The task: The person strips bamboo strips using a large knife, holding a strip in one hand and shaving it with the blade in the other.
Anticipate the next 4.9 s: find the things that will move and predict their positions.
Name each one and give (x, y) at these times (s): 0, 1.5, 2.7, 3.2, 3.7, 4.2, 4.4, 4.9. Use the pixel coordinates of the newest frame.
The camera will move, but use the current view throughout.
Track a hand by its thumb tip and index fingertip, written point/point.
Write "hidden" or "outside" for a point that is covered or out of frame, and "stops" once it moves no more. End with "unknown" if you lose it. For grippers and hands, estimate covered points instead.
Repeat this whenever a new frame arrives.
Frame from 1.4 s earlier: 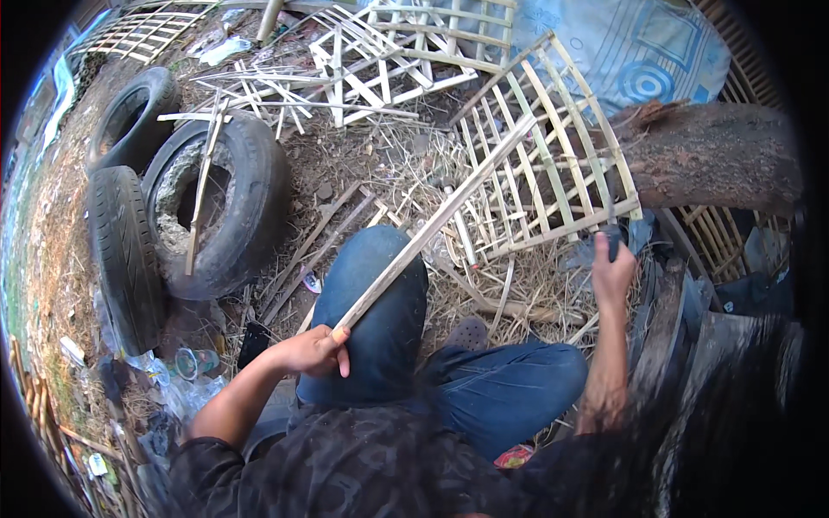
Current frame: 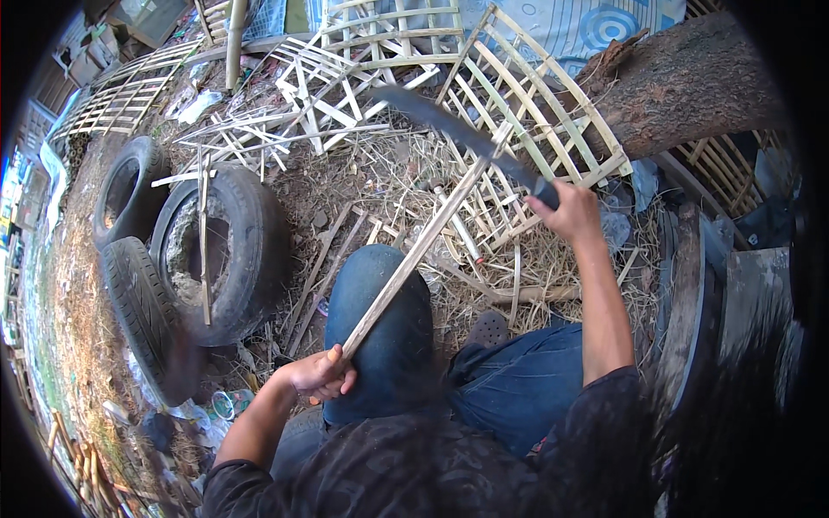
large machete with dark handle: (477, 142) (600, 128) (400, 256) (591, 98) (389, 220) (412, 196) (389, 274) (405, 245)
left hand: (333, 340)/(342, 393) (362, 366)/(360, 391) (325, 359)/(328, 402) (327, 358)/(335, 400) (334, 359)/(342, 401) (352, 350)/(349, 392) (354, 353)/(348, 392) (352, 356)/(343, 393)
right hand: (526, 199)/(549, 203) (607, 210)/(614, 220) (471, 266)/(499, 242) (595, 177)/(598, 190) (465, 261)/(500, 245) (485, 246)/(520, 228) (465, 274)/(497, 251) (479, 258)/(506, 237)

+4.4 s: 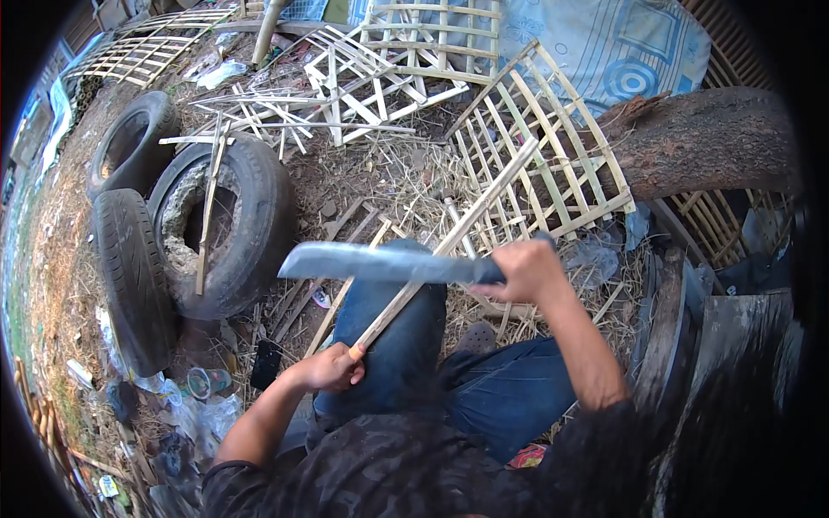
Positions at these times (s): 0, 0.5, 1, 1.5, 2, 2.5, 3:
long bamboo strip: (448, 245) (445, 245) (446, 254) (309, 276) (339, 348) (351, 347) (377, 351)
large machete with dark handle: (408, 267) (425, 243) (649, 218) (491, 263) (530, 288) (540, 289) (550, 300)
left hand: (365, 340)/(350, 381) (361, 343)/(344, 381) (361, 339)/(358, 389) (413, 313)/(444, 345) (436, 338)/(470, 323) (448, 322)/(467, 312) (401, 411)/(391, 379)
right hand: (482, 276)/(511, 260) (494, 264)/(519, 248) (632, 281)/(619, 297) (456, 364)/(455, 355) (468, 346)/(473, 345) (474, 343)/(489, 339) (498, 328)/(509, 325)

